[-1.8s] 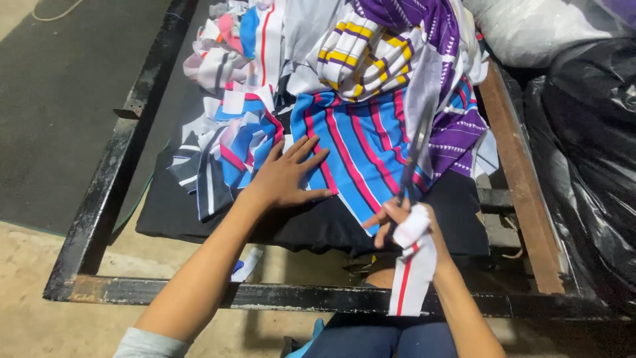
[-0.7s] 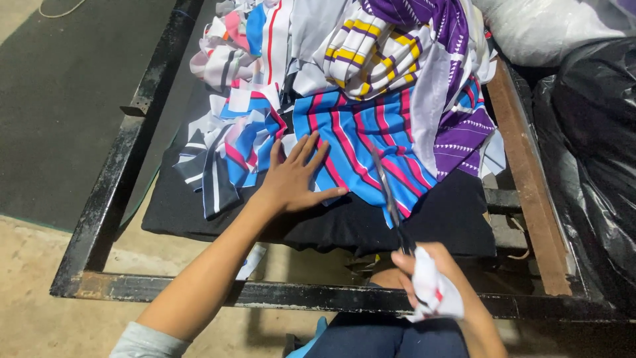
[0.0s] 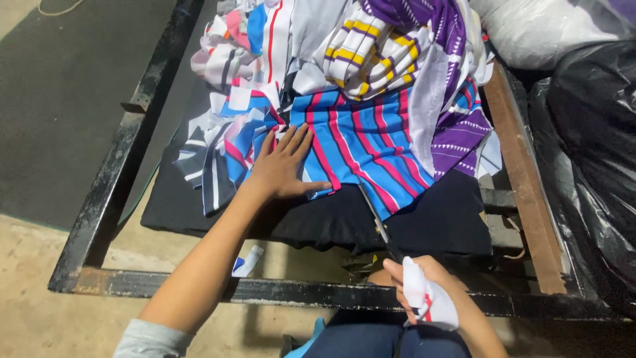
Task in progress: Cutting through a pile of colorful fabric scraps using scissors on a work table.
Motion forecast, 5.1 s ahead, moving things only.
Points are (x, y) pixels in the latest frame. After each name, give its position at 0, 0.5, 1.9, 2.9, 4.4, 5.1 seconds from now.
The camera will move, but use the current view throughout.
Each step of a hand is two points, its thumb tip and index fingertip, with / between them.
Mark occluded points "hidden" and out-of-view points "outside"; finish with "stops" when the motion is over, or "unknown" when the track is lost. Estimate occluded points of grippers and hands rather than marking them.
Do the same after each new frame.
large black scissors with cloth-wrapped handle: (383, 234) (378, 239) (373, 229) (369, 230) (358, 215) (350, 207)
right hand: (379, 264)/(405, 291) (382, 275)/(409, 301) (382, 266)/(412, 280) (371, 259)/(404, 282) (361, 245)/(395, 265) (350, 234)/(384, 263)

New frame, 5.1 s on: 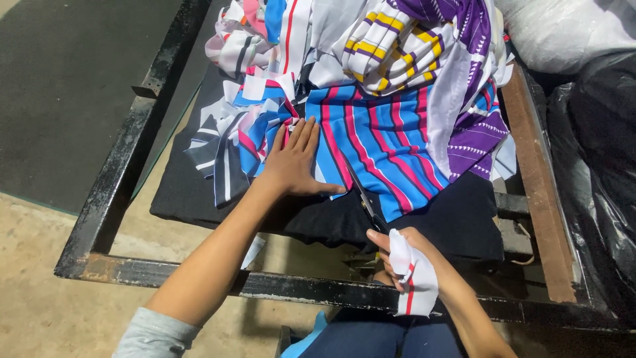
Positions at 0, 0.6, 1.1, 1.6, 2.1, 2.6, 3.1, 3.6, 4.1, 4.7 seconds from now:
large black scissors with cloth-wrapped handle: (366, 207) (366, 205) (363, 205) (426, 224) (415, 224) (390, 247) (386, 225) (385, 227) (381, 225) (377, 217)
large blue fabric with pink stripes: (376, 146) (378, 146) (376, 147) (379, 143) (388, 153) (393, 158) stops
left hand: (343, 191)/(317, 123) (345, 195)/(330, 126) (348, 196)/(325, 131) (370, 217)/(379, 172) (364, 186)/(360, 146) (356, 196)/(339, 128) (351, 189)/(326, 127) stops
right hand: (365, 234)/(398, 266) (368, 235)/(399, 262) (367, 229)/(391, 254) (434, 281)/(445, 295) (424, 271)/(429, 296) (453, 294)/(418, 312) (402, 246)/(413, 285) (392, 255)/(415, 281) (397, 274)/(382, 260) (378, 245)/(412, 269)

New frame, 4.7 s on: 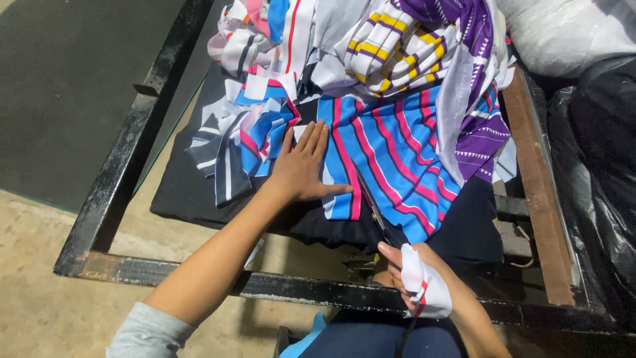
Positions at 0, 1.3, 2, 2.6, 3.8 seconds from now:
large black scissors with cloth-wrapped handle: (377, 217) (368, 202) (429, 214) (408, 193) (483, 184)
left hand: (352, 190)/(327, 125) (350, 190)/(326, 125) (377, 210)/(393, 182) (331, 161)/(338, 145) (377, 195)/(363, 144)
right hand: (378, 244)/(412, 269) (365, 228)/(395, 266) (423, 257)/(437, 289) (392, 229)/(389, 253) (459, 208)/(444, 223)

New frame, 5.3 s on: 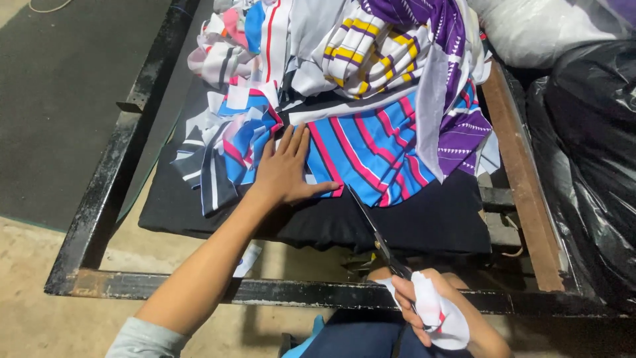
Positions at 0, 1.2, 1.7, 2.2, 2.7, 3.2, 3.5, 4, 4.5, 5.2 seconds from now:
large black scissors with cloth-wrapped handle: (382, 246) (373, 227) (368, 229) (366, 221) (366, 219) (361, 213) (358, 210) (354, 205) (351, 203) (352, 196)
right hand: (394, 283)/(416, 309) (390, 253)/(403, 280) (370, 260)/(408, 285) (368, 254)/(401, 270) (372, 252)/(404, 277) (362, 244)/(396, 266) (359, 240)/(394, 268) (354, 234)/(386, 265) (351, 233)/(382, 264) (380, 227)/(374, 244)

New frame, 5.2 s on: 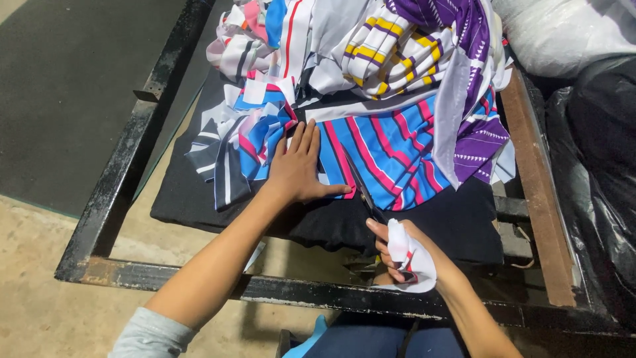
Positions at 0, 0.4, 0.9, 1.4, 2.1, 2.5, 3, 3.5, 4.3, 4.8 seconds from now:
large black scissors with cloth-wrapped handle: (365, 197) (363, 194) (359, 187) (365, 200) (353, 178) (353, 177) (349, 173) (347, 172) (348, 165) (346, 162)
left hand: (350, 192)/(317, 130) (351, 193)/(317, 130) (349, 194)/(317, 130) (345, 167)/(323, 127) (335, 166)/(317, 128) stops
right hand: (392, 231)/(385, 247) (390, 229)/(385, 246) (383, 221)/(379, 238) (375, 227)/(388, 262) (370, 208)/(367, 228) (376, 207)/(368, 225) (365, 198)/(358, 218) (368, 204)/(356, 219) (361, 194)/(359, 212) (365, 187)/(358, 204)

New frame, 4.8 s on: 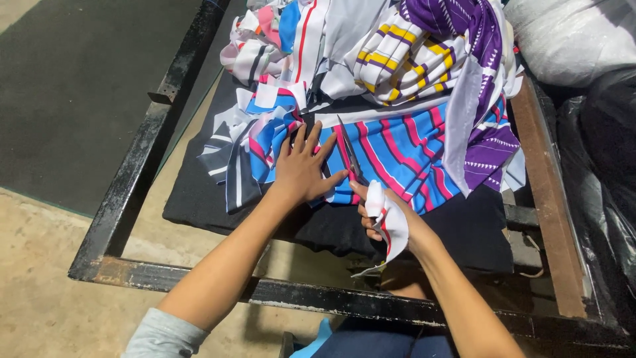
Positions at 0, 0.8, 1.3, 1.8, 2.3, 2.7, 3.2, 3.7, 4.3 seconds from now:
large black scissors with cloth-wrapped handle: (355, 167) (349, 155) (346, 143) (347, 144) (372, 182) (458, 222) (465, 226) stops
large blue fabric with pink stripes: (394, 158) (393, 157) (395, 155) (395, 155) (400, 155) (394, 156) (389, 142) (403, 140) (408, 154)
small blue and pink fabric strip: hidden hidden hidden hidden (315, 157) (295, 160) stops
left hand: (345, 171)/(334, 135) (346, 171)/(334, 136) (341, 166)/(335, 139) (340, 167)/(334, 138) (295, 135)/(289, 120) (381, 199)/(377, 161) (413, 196)/(388, 172) (400, 155)/(396, 121) (435, 251)/(444, 218)
right hand: (373, 192)/(366, 209) (354, 171)/(352, 187) (363, 159)/(346, 171) (359, 164)/(354, 177) (395, 209)/(385, 237) (452, 261)/(442, 290) stops

